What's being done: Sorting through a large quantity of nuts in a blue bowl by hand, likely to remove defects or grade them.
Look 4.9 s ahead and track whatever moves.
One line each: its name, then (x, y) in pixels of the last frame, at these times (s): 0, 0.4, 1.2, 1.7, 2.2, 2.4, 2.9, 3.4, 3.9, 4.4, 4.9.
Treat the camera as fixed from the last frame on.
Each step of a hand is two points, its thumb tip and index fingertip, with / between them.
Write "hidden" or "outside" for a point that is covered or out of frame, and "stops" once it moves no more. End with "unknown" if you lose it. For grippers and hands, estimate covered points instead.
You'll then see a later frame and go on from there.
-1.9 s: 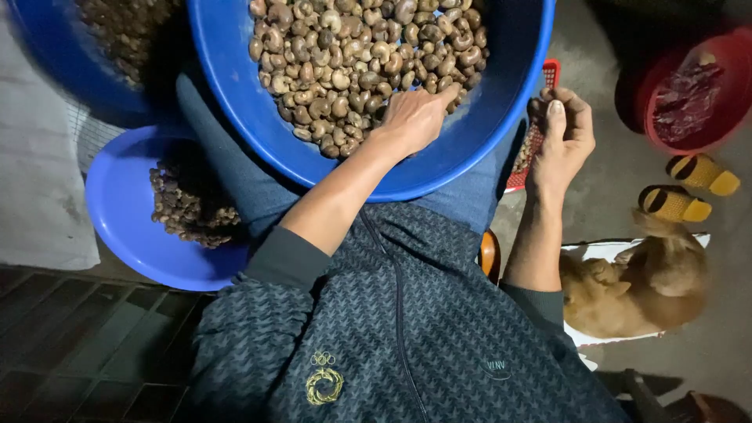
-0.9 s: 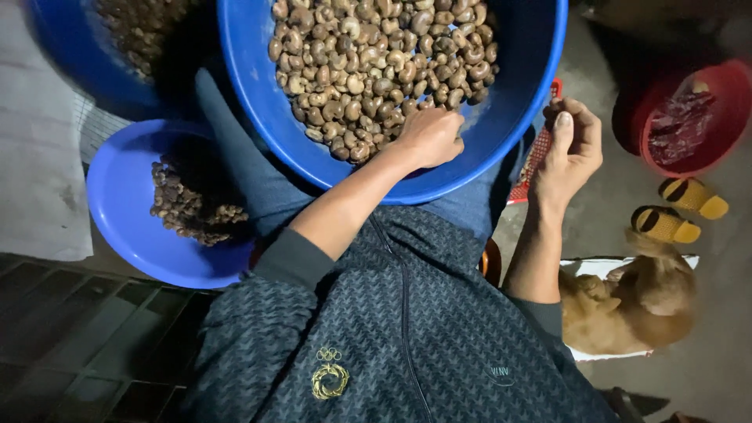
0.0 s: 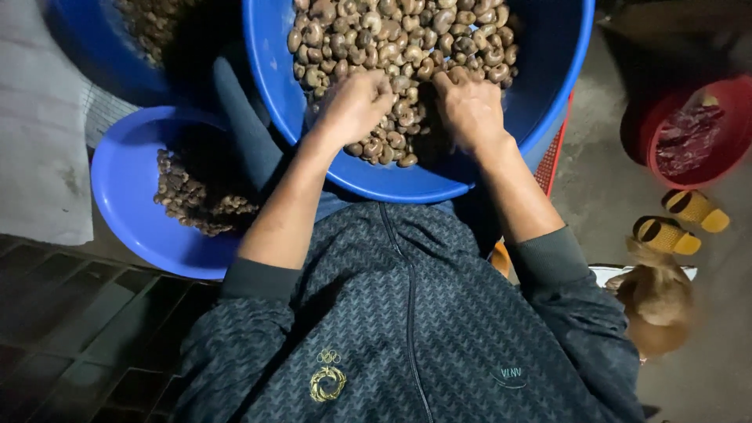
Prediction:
left hand: (383, 96)/(386, 101) (390, 99)/(387, 84) (396, 102)/(393, 105) (394, 66)/(398, 79) (389, 108)/(391, 110) (365, 124)/(361, 137) (383, 146)/(377, 145) (383, 111)/(370, 127) (377, 120)/(378, 124) (389, 131)/(388, 142) (396, 131)/(398, 116)
right hand: (446, 95)/(444, 82) (460, 79)/(462, 71) (427, 138)/(428, 126) (460, 103)/(461, 98) (505, 116)/(499, 104) (572, 58)/(573, 19) (413, 126)/(415, 119) (425, 136)/(433, 137) (468, 111)/(458, 101) (611, 86)/(588, 83) (472, 111)/(469, 99)

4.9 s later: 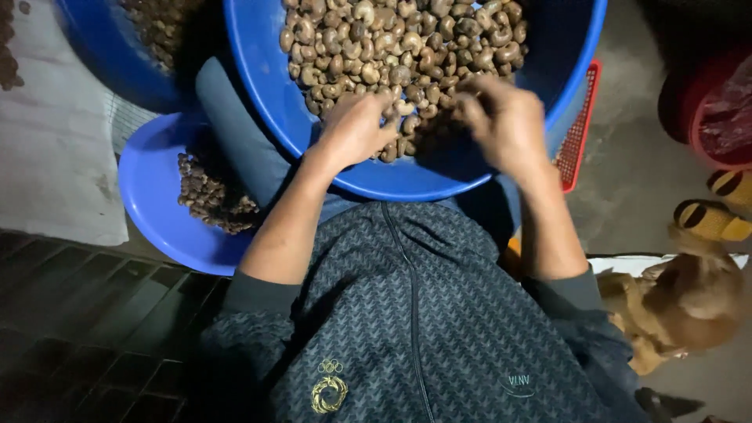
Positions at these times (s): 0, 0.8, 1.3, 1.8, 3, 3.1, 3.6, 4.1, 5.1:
handful of brown cashew nuts: hidden hidden (505, 90) (495, 89) hidden hidden hidden hidden (485, 83)
left hand: (390, 127)/(392, 111) (386, 108)/(389, 111) (381, 83)/(377, 73) (380, 87)/(387, 74) (369, 35)/(381, 48) (385, 48)/(387, 61) (385, 67)/(383, 64) (384, 58)/(384, 61) (402, 79)/(402, 70)
right hand: (463, 103)/(460, 91) (439, 93)/(441, 91) (538, 43)/(509, 67) (517, 47)/(492, 58) (432, 76)/(423, 39) (442, 77)/(427, 37) (452, 104)/(452, 91) (422, 101)/(421, 95) (498, 33)/(482, 60)

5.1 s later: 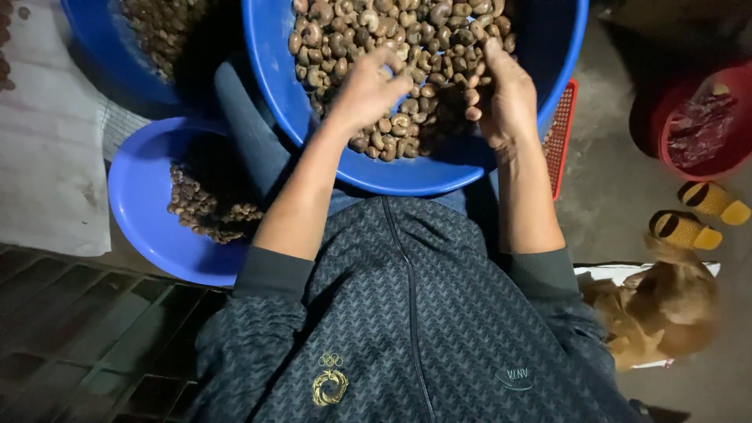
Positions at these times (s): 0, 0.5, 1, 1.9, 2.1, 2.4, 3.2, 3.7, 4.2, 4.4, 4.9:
handful of brown cashew nuts: (484, 89) hidden hidden hidden hidden hidden (471, 89) (494, 74) (420, 116) (424, 105) (462, 99)
left hand: (403, 85)/(404, 76) (375, 50)/(387, 39) (366, 30)/(371, 23) (381, 90)/(380, 74) (390, 87)/(389, 71) (398, 74)/(391, 53) (404, 64)/(408, 57) (394, 78)/(397, 80) (423, 64)/(427, 56) (444, 100)/(439, 95) (421, 68)/(422, 44)
right hand: (497, 43)/(482, 68) (440, 108)/(432, 86) (434, 93)/(428, 58) (463, 68)/(464, 46) (487, 53)/(483, 44) (472, 67)/(470, 62) (462, 53)/(456, 40) (523, 31)/(498, 45) (441, 66)/(397, 76) (428, 85)/(421, 90) (483, 65)/(461, 76)

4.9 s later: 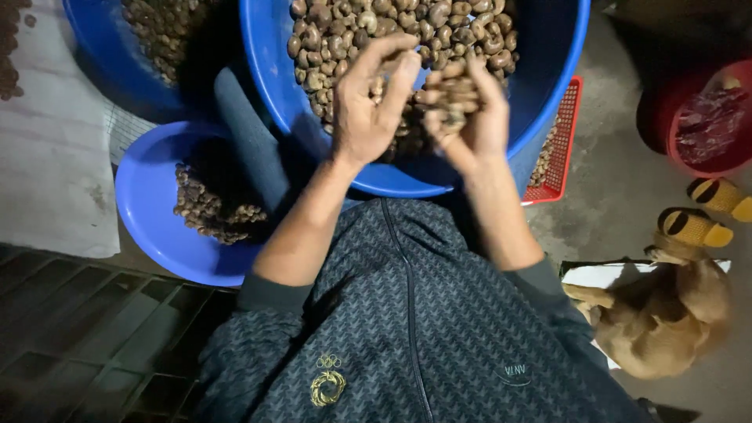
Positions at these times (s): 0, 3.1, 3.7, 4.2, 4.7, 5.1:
left hand: (412, 67)/(413, 43) (381, 124)/(375, 116) (388, 145)/(385, 133) (384, 157)/(388, 139) (369, 108)/(375, 87) (360, 111)/(368, 87)

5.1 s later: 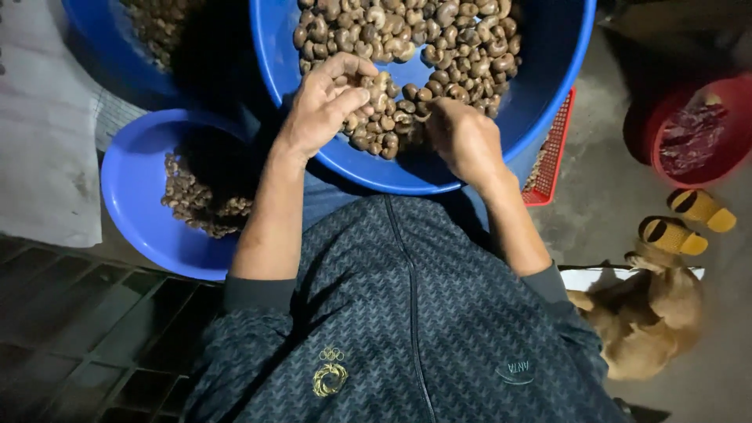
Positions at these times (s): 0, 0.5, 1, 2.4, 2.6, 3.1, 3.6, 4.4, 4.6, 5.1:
left hand: (365, 98)/(374, 74) (379, 108)/(375, 111) (371, 129)/(360, 123) (375, 97)/(382, 97) (377, 103)/(383, 98) (373, 97)/(378, 96) (368, 91)/(380, 94) (373, 112)/(374, 110) (379, 121)/(383, 118) (384, 124)/(375, 134)
right hand: (438, 131)/(429, 116) (423, 116)/(420, 90) (449, 120)/(458, 105) (429, 130)/(429, 118) (456, 120)/(463, 106) (457, 123)/(464, 105) (454, 123)/(465, 110) (453, 120)/(458, 96) (455, 119)/(462, 95) (452, 115)/(464, 100)

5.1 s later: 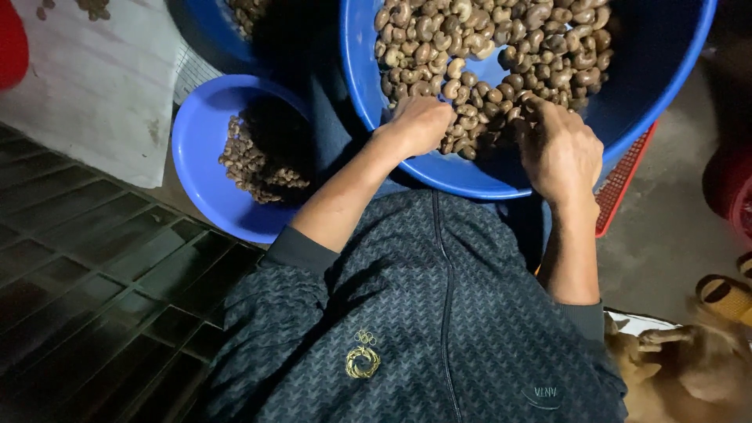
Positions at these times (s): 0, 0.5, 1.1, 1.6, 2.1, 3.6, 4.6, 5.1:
left hand: (442, 127)/(433, 135) (439, 130)/(430, 135) (440, 126)/(429, 137) (439, 128)/(428, 138) (441, 127)/(428, 138) (425, 45)/(417, 42) (432, 33)/(442, 41) (424, 116)/(426, 120)
right hand: (519, 128)/(536, 114) (519, 128)/(534, 109) (521, 128)/(533, 108) (520, 128)/(532, 113) (521, 128)/(534, 114) (503, 140)/(517, 132) (514, 148)/(527, 122) (514, 134)/(530, 114)

